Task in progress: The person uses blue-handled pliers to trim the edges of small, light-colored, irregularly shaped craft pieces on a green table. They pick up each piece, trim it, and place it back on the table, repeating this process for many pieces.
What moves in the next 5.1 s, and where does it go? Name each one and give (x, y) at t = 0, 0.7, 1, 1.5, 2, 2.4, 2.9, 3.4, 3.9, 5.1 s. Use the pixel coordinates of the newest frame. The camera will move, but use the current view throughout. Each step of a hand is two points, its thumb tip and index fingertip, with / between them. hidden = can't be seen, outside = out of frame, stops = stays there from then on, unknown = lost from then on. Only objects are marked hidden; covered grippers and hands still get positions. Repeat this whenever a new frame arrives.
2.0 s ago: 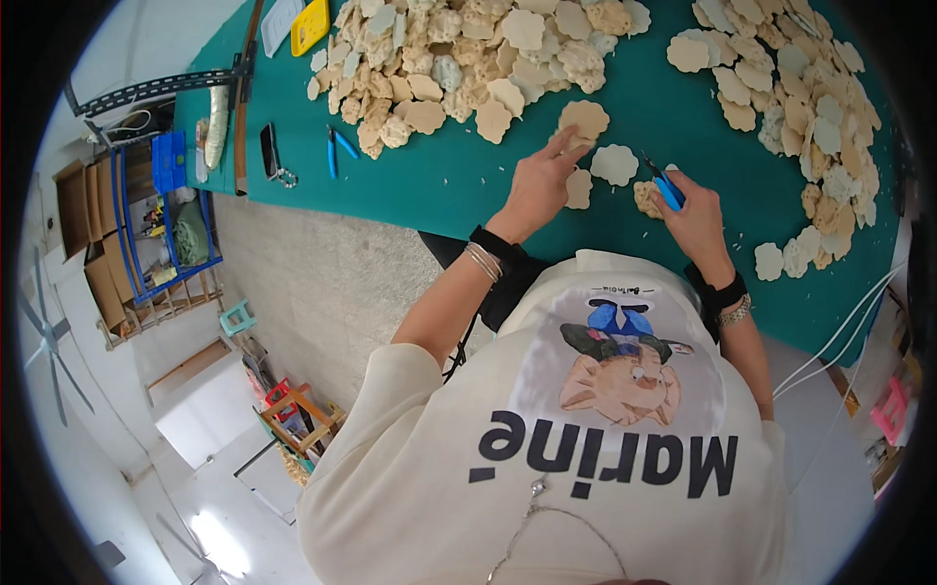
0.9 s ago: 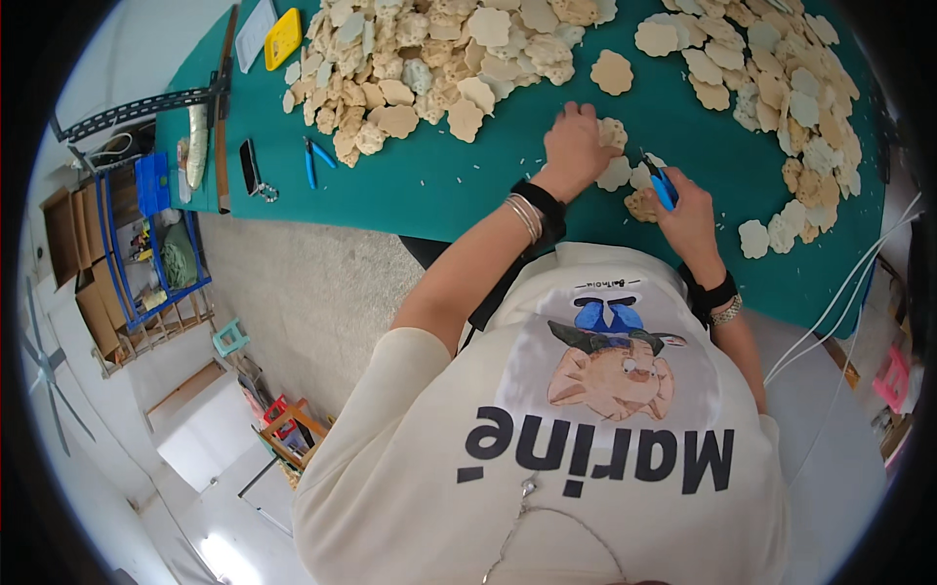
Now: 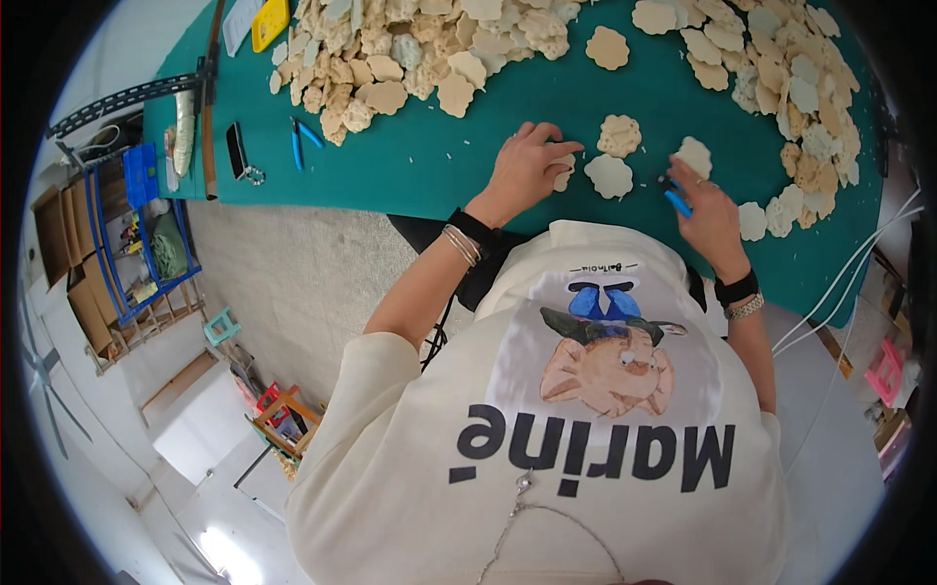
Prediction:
blue-handled cutting pliers: (676, 199) (577, 186) (619, 169) (624, 145) (605, 156) (605, 157) (630, 150) (624, 153) (600, 153) (648, 132)
white scalloped craft piece: (693, 156) (757, 185) stops
tan embossed craft piece: (697, 197) (734, 212) stops
cream scalloped craft piece: (562, 173) (560, 188) (600, 161) (727, 123) stops
beige scalloped craft piece: (455, 94) (455, 94) (466, 93) (535, 141) (548, 157) (548, 155) (562, 145) (555, 137) stops
beige scalloped craft piece: (467, 69) (467, 69) (467, 69) (467, 69) (467, 69) (467, 69) (467, 69) (485, 70) (552, 152) (584, 169)
left hand: (559, 165)/(578, 147) (463, 103)/(435, 90) (489, 106)/(449, 86) (553, 139)/(545, 120) (569, 152)/(573, 137) (569, 152)/(574, 139) (571, 143)/(582, 129) (478, 92)/(479, 68) (564, 154)/(570, 136) (489, 30)/(474, 28)
right hand: (681, 199)/(672, 169) (580, 195)/(553, 165) (624, 173)/(607, 134) (626, 158)/(626, 139) (612, 168)/(606, 146) (614, 167)/(610, 152) (626, 159)/(623, 145) (621, 164)/(620, 138) (606, 163)/(598, 134) (640, 136)/(644, 121)

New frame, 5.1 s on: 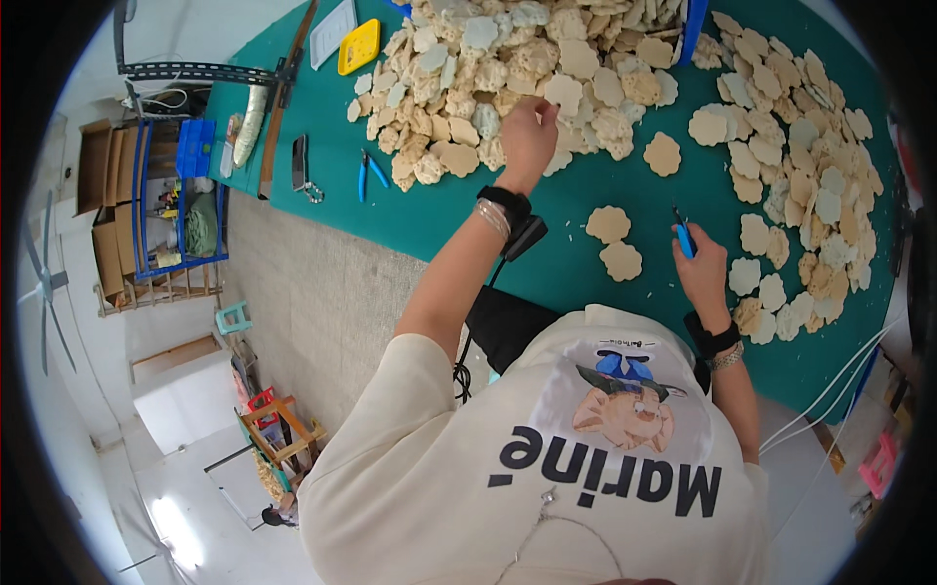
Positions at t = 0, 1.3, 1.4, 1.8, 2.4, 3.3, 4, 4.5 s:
blue-handled cutting pliers: (684, 235) (651, 243) (650, 244) (650, 245) (693, 238) (673, 240) (684, 250) (661, 247)
cream scalloped craft piece: (542, 117) (607, 224) (608, 226) (607, 226) (590, 266) stops
pale green scalloped craft piece: (552, 158) (552, 158) (552, 158) (552, 158) (552, 158) (557, 180) (577, 196) (588, 219)
left hand: (563, 116)/(550, 111) (615, 243)/(631, 229) (615, 244)/(629, 233) (615, 245)/(629, 237) (593, 196)/(600, 190) (554, 197)/(564, 167) (578, 201)/(578, 172) (582, 192)/(592, 187)
right hand: (676, 239)/(682, 225) (659, 253)/(652, 223) (658, 254)/(651, 225) (660, 254)/(652, 227) (681, 239)/(680, 232) (663, 252)/(664, 242) (675, 260)/(671, 246) (663, 266)/(665, 239)

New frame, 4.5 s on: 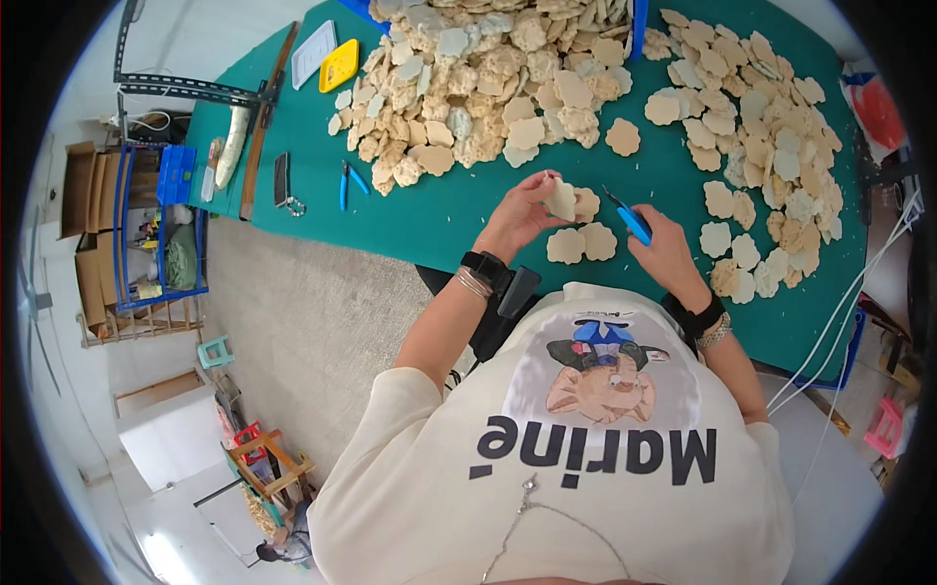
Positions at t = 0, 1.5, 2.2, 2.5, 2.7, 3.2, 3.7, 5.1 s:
blue-handled cutting pliers: (631, 219) (630, 221) (639, 218) (622, 214) (617, 217) (625, 219) (626, 217) (669, 208)
pale green scalloped craft piece: (559, 199) (568, 218) (555, 214) stops
cream scalloped craft piece: (526, 133) (526, 133) (531, 136) (553, 164) (564, 176) (575, 193) (580, 201) (588, 203)
left hand: (552, 177)/(560, 174) (577, 222)/(586, 214) (538, 144)/(525, 125) (558, 168)/(547, 150) (565, 169)/(559, 147) (585, 193)/(588, 174) (591, 196)/(599, 186) (561, 120)/(566, 95)
right hand: (635, 236)/(633, 212) (629, 228)/(630, 216) (637, 225)/(639, 216) (616, 227)/(616, 219) (611, 231)/(614, 221) (622, 235)/(630, 215) (629, 232)/(632, 210) (666, 218)/(669, 203)

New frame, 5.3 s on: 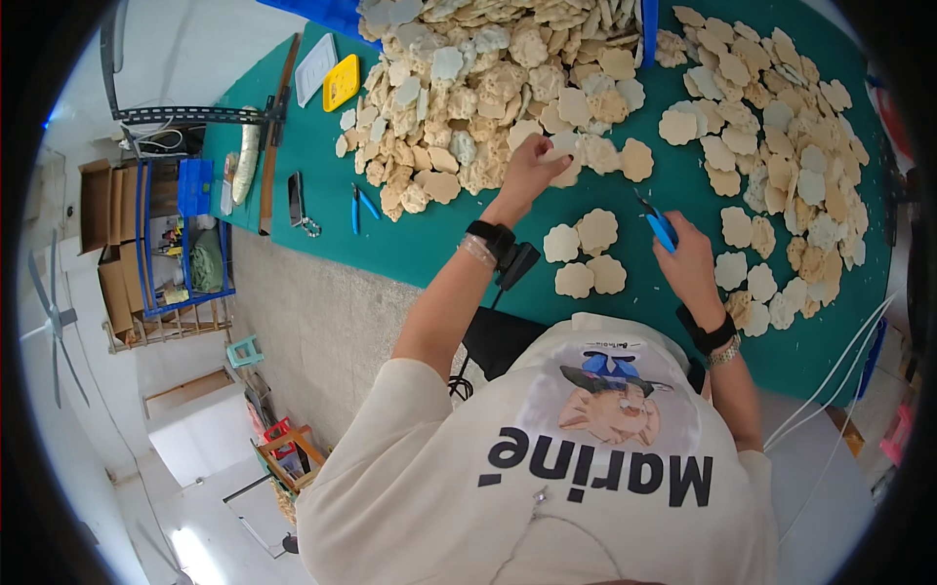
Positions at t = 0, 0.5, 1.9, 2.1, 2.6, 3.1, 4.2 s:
blue-handled cutting pliers: (660, 227) (628, 238) (680, 239) (675, 240) (669, 235) (644, 240) (719, 234)
cream scalloped craft piece: (561, 151) (577, 217) (599, 239) stops
cream embossed craft piece: (600, 154) (600, 154) (600, 154) (600, 154) (595, 176) (582, 227) (665, 297)
left hand: (569, 162)/(557, 147) (584, 217)/(596, 203) (577, 171)/(600, 149) (591, 176)/(622, 150) (596, 176)/(601, 167) (603, 229)/(608, 217) (619, 187)/(608, 158)
right hand: (659, 238)/(663, 219) (631, 251)/(635, 227) (673, 244)/(679, 233) (669, 247)/(675, 235) (663, 242)/(670, 229) (641, 251)/(644, 225) (704, 228)/(709, 227)

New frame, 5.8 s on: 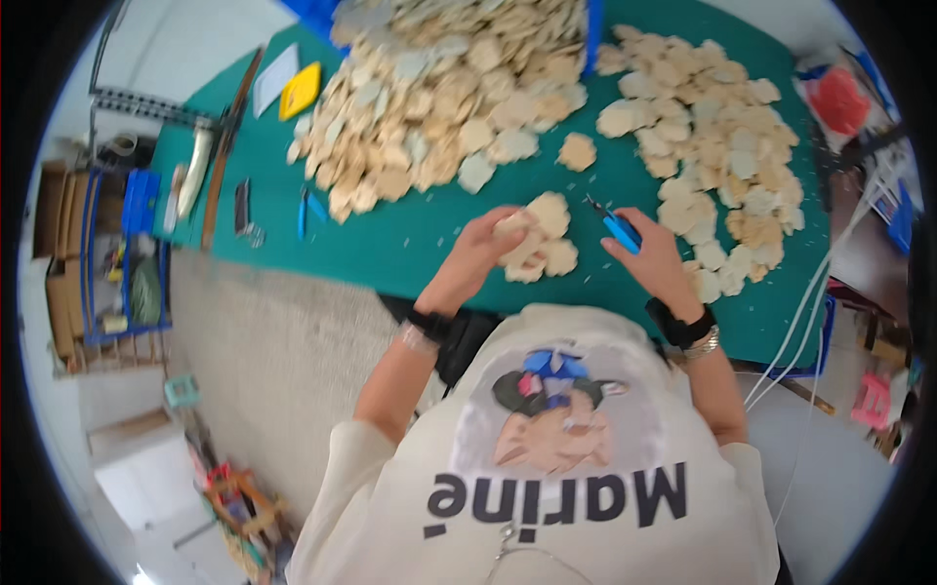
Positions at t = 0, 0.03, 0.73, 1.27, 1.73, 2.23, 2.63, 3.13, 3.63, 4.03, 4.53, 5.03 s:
blue-handled cutting pliers: (618, 228) (610, 232) (579, 248) (579, 244) (612, 225) (585, 220) (579, 222) (580, 225) (605, 216) (607, 222) (584, 211) (583, 220)
beige embossed craft piece: (517, 234) (520, 237) (528, 243) (530, 243) (548, 249) (548, 249) (548, 249) (548, 249) hidden hidden hidden hidden
pale green scalloped craft piece: (476, 171) (476, 171) (476, 171) (476, 171) (477, 169) (514, 194) (530, 213) (532, 215) (523, 253) stops
pale green embossed craft piece: (512, 145) (512, 145) (512, 145) (512, 145) (512, 145) (512, 145) (512, 145) (512, 145) (512, 145) (514, 157) (540, 193) (537, 203)
left hand: (520, 228)/(532, 216) (523, 230)/(535, 220) (540, 239)/(547, 234) (543, 235)/(554, 227) (493, 183)/(479, 177) (519, 190)/(519, 182) (540, 214)/(547, 203) (540, 215)/(551, 203) (535, 200)/(545, 194) (515, 165)/(528, 143) (553, 191)/(558, 187) (553, 203)/(557, 194)
right hand: (610, 246)/(621, 217) (600, 252)/(609, 223) (573, 264)/(575, 231) (581, 251)/(580, 231) (595, 228)/(605, 213) (575, 231)/(581, 201) (574, 237)/(577, 204) (579, 234)/(578, 207) (594, 222)/(601, 204) (595, 226)/(605, 208) (576, 222)/(585, 195) (573, 234)/(583, 204)

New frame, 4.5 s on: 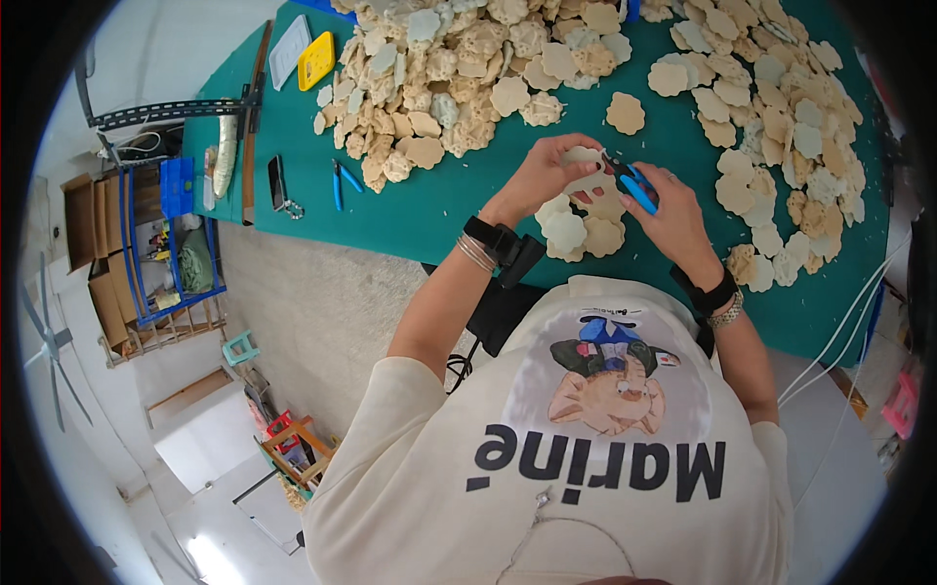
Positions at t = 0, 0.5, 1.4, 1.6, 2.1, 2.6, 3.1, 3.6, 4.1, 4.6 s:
blue-handled cutting pliers: (632, 184) (631, 195) (674, 186) (668, 188) (627, 180) (624, 192) (655, 183) (668, 184) (634, 189) (632, 197)
pale green embossed craft piece: (583, 167) (579, 180) (545, 200) (545, 200) (545, 200) (545, 200) (545, 200) (545, 200) hidden hidden
beige scalloped craft piece: (509, 95) (509, 95) (512, 93) (506, 100) (570, 166) (570, 179) (581, 211) stops
cream embossed craft piece: (542, 110) (542, 110) (542, 110) (542, 110) (542, 110) (542, 110) (542, 110) (537, 113) (578, 173) (578, 179)
left hand: (598, 163)/(603, 156) (597, 177)/(602, 166) (535, 113)/(526, 96) (521, 110)/(509, 87) (583, 163)/(588, 149) (584, 180)/(591, 166) (573, 159)/(580, 146) (542, 132)/(554, 102) (587, 173)/(596, 160) (590, 183)/(602, 168)
right hand: (624, 197)/(634, 166) (620, 212)/(632, 177) (658, 189)/(670, 170) (655, 192)/(666, 173) (617, 195)/(626, 161) (617, 207)/(624, 173) (639, 186)/(648, 166) (655, 185)/(666, 168) (628, 202)/(632, 170) (630, 210)/(633, 178)

